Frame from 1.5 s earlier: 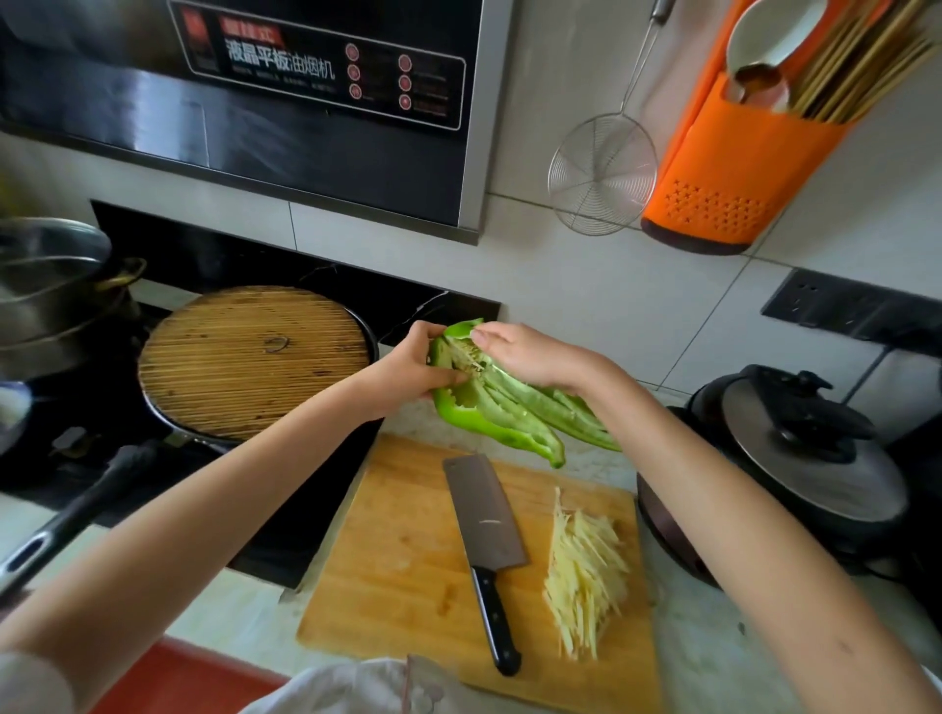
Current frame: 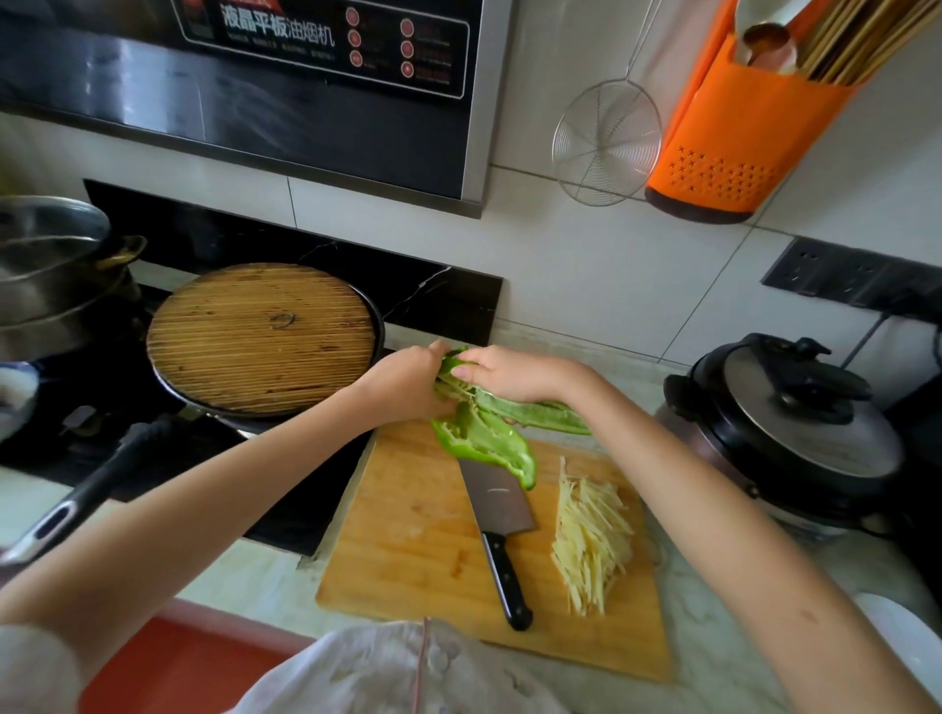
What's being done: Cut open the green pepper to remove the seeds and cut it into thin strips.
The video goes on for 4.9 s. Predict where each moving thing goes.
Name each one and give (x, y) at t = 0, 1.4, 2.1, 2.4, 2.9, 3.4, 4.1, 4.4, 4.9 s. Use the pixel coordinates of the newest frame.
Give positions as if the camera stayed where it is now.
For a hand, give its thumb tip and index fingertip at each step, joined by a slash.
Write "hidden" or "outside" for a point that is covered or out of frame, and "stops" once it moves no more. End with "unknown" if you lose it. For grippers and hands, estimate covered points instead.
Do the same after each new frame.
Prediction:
long green pepper: (497, 420) (491, 485) (476, 491) (470, 487) (470, 490) (468, 493) (486, 489) (502, 488) (502, 492)
green pepper stem: hidden hidden hidden hidden hidden (417, 436) (423, 433) (401, 417) (415, 437)
left hand: (452, 400)/(447, 346) (460, 442)/(442, 407) (446, 450)/(436, 428) (432, 454)/(431, 433) (434, 457)/(422, 432) (426, 451)/(419, 433) (424, 451)/(432, 444) (400, 438)/(410, 424) (417, 450)/(414, 418)
right hand: (451, 368)/(451, 357) (451, 421)/(465, 437) (446, 439)/(457, 449) (443, 437)/(446, 448) (441, 440)/(448, 438) (446, 490)/(466, 478) (483, 473)/(469, 445) (509, 473)/(497, 447) (494, 479)/(496, 470)

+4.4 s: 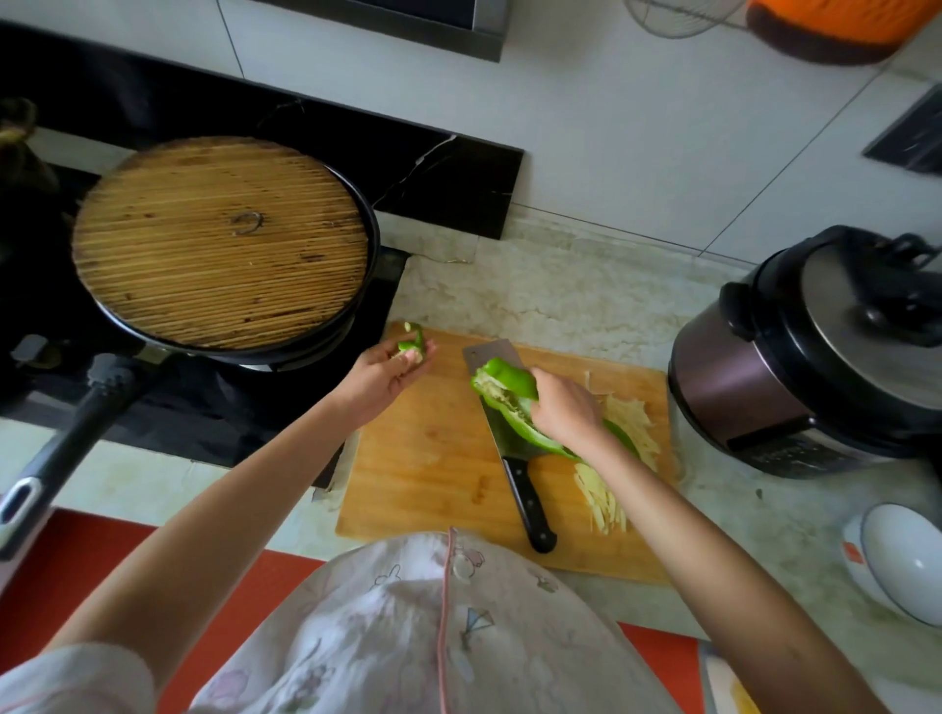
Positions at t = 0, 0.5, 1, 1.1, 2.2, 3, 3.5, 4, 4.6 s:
green pepper stem: (412, 343) (430, 364) hidden hidden hidden (395, 361) stops
left hand: (411, 363)/(421, 345) (431, 374)/(425, 335) (473, 374)/(466, 339) (465, 366)/(459, 335) (427, 358)/(440, 349) (489, 393)/(473, 353) (488, 383)/(489, 370) (472, 358)/(483, 353) (420, 366)/(439, 351)
right hand: (536, 398)/(521, 368) (520, 408)/(523, 398) (511, 388)/(506, 382) (510, 389)/(503, 380) (508, 404)/(511, 397) (500, 407)/(507, 398) (503, 406)/(501, 391) (509, 407)/(504, 398) (518, 417)/(512, 414)

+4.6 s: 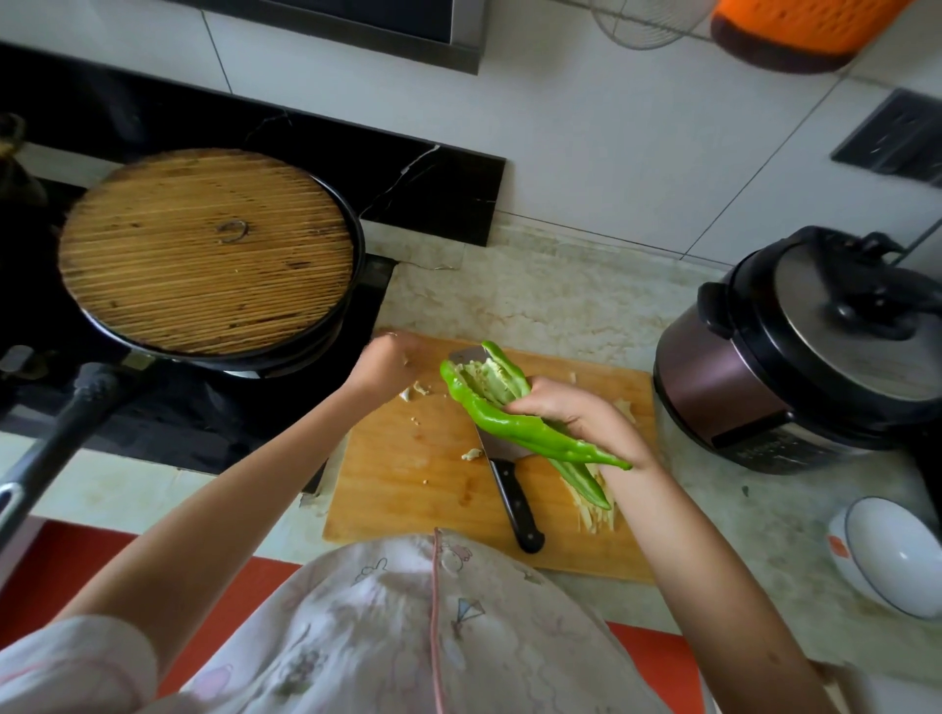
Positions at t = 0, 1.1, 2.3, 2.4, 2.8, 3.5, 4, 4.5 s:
long green pepper: (523, 421) (508, 422) (498, 422) (496, 421) (493, 419) (490, 412) (501, 408) (493, 405)
left hand: (406, 370)/(424, 355) (454, 371)/(465, 366) (448, 365)/(456, 368) (436, 353)/(445, 358) (461, 356)/(432, 356) (457, 372)/(435, 346) (439, 373)/(443, 341) (436, 360)/(440, 334)
right hand: (502, 418)/(497, 415) (492, 419)/(495, 407) (476, 422)/(482, 411) (486, 417)/(491, 408) (500, 390)/(501, 372) (498, 389)/(493, 383) (503, 389)/(501, 384) (503, 389)/(503, 387)

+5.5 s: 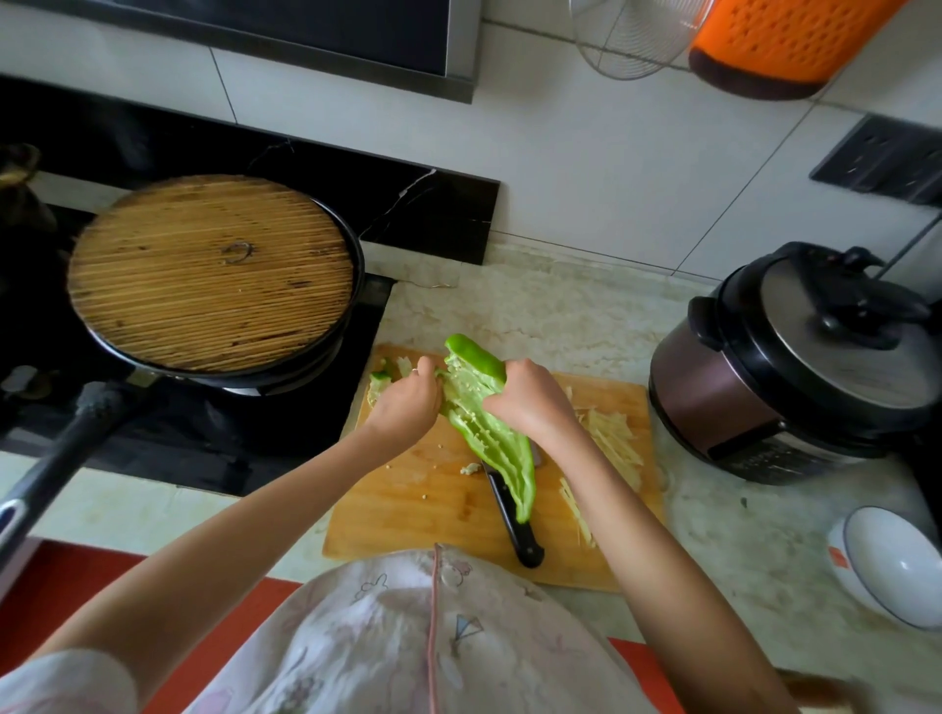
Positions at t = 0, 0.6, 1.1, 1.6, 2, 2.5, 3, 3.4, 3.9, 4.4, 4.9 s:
long green pepper: (490, 418) (498, 421) (510, 421) (513, 420) (494, 408) (487, 396) (484, 374) (491, 314) (488, 351) (508, 400) (509, 371)
left hand: (428, 380)/(422, 372) (424, 391)/(425, 389) (390, 353)/(406, 363) (423, 381)/(426, 376) (477, 416)/(482, 380) (442, 426)/(469, 405) (445, 406)/(478, 373) (450, 407)/(464, 382) (411, 392)/(409, 384) (441, 403)/(466, 399) (433, 387)/(446, 374)
right hand: (495, 402)/(494, 396) (496, 409)/(504, 401) (509, 410)/(514, 407) (513, 405)/(514, 405) (505, 384)/(503, 380) (502, 380)/(499, 378) (499, 360)/(502, 361) (509, 316)/(508, 311) (503, 341)/(505, 343) (480, 386)/(487, 376) (497, 357)/(496, 353)

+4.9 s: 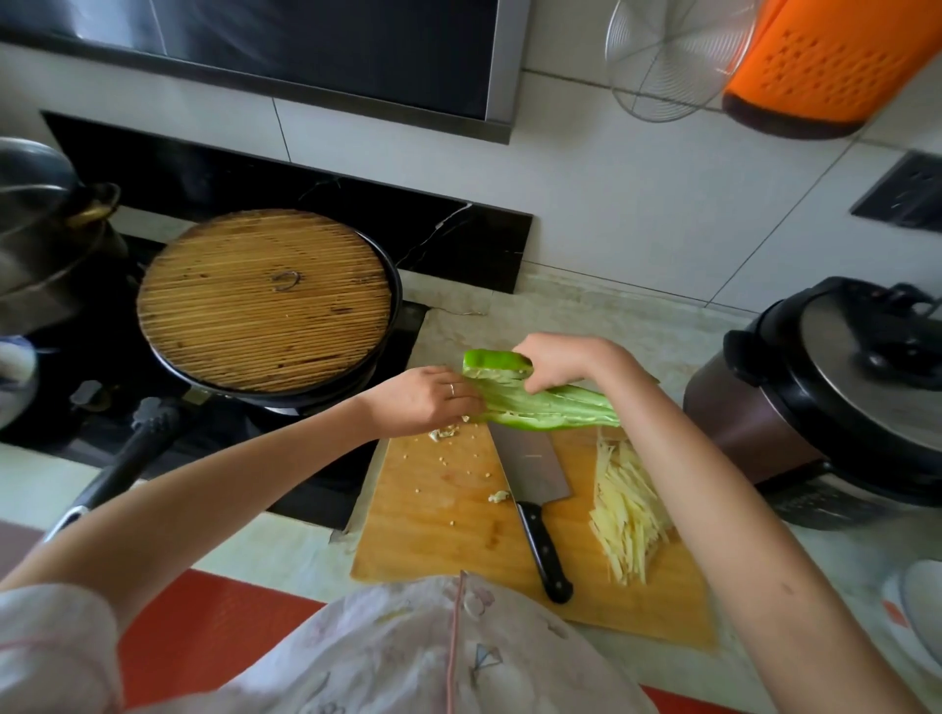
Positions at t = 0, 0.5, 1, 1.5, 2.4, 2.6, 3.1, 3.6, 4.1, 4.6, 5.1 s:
long green pepper: (540, 400) (541, 412) (523, 430) (530, 438) (479, 430) (444, 447) (453, 464) (438, 508) (404, 505) (345, 526) (327, 532)
green pepper half: hidden hidden hidden hidden hidden (582, 449) (529, 495) (461, 499) hidden hidden hidden
pepper seeds and pith scraps: (499, 496) (499, 496) (499, 496) (499, 496) (499, 496) (499, 496) (499, 496) (499, 496) (499, 496) (449, 428) (432, 421)
left hand: (465, 414)/(478, 401) (453, 415)/(447, 412) (495, 408)/(457, 378) (437, 401)/(459, 383) (488, 395)/(489, 404) (453, 390)/(455, 402) (478, 414)/(456, 401) (456, 458)/(446, 452) (416, 486)/(405, 467) (355, 501)/(356, 473) (335, 504)/(333, 475)
right hand: (529, 386)/(528, 382) (537, 397)/(539, 392) (507, 412)/(519, 404) (530, 427)/(539, 421) (522, 389)/(519, 405) (579, 385)/(572, 395) (514, 424)/(522, 430) (463, 463)/(495, 442) (482, 553)/(517, 526) (432, 452)/(485, 442) (420, 482)/(402, 503)

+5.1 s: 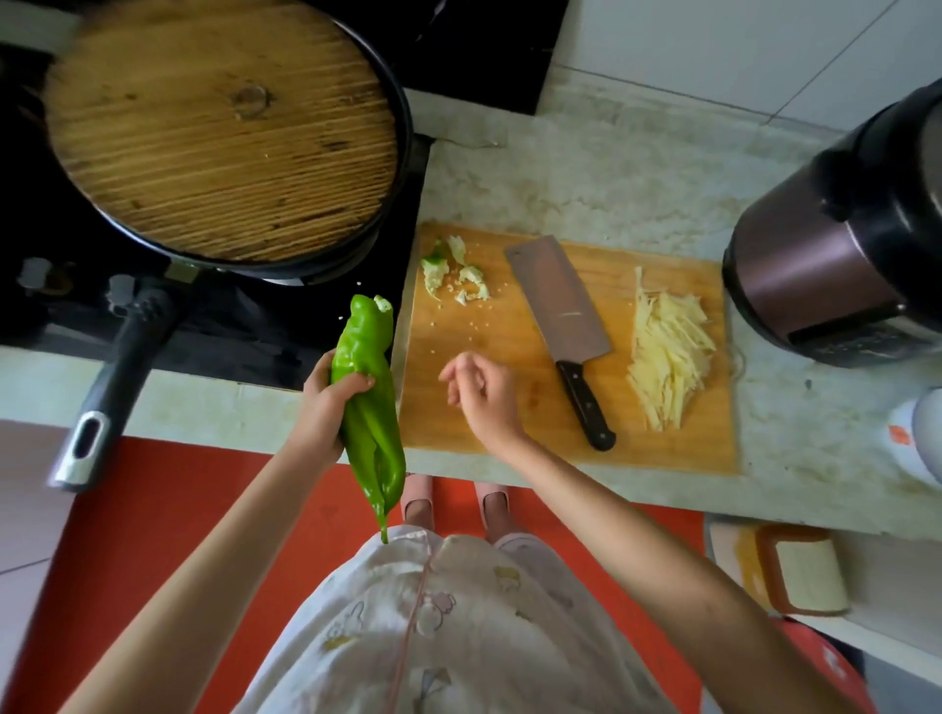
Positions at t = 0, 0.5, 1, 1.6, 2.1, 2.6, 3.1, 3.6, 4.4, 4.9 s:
long green pepper: (369, 408) (365, 423) (469, 357) (422, 352) (452, 353) (509, 395) (514, 368) (525, 319) (482, 345) (482, 345)
green pepper half: hidden hidden hidden hidden hidden hidden (526, 382) (533, 386) (559, 356) (577, 402)
cleaver with black handle: (562, 324) (562, 324) (562, 324) (562, 324) (586, 323) (667, 350) (663, 372) (655, 371) (681, 376) (659, 378)
left hand: (375, 381)/(362, 350) (368, 391)/(341, 359) (468, 333)/(476, 309) (425, 321)/(416, 296) (469, 318)/(452, 287) (559, 382)/(550, 337) (568, 345)/(548, 300) (531, 336)/(530, 297) (536, 365)/(545, 326) (577, 394)/(558, 344)
right hand: (464, 352)/(444, 374) (473, 279)/(451, 294) (527, 232)/(472, 229) (540, 348)/(566, 314) (582, 359)/(602, 330) (668, 383)/(671, 374) (667, 410)/(677, 390) (655, 409)/(662, 395) (675, 425)/(695, 439) (649, 415)/(665, 434)

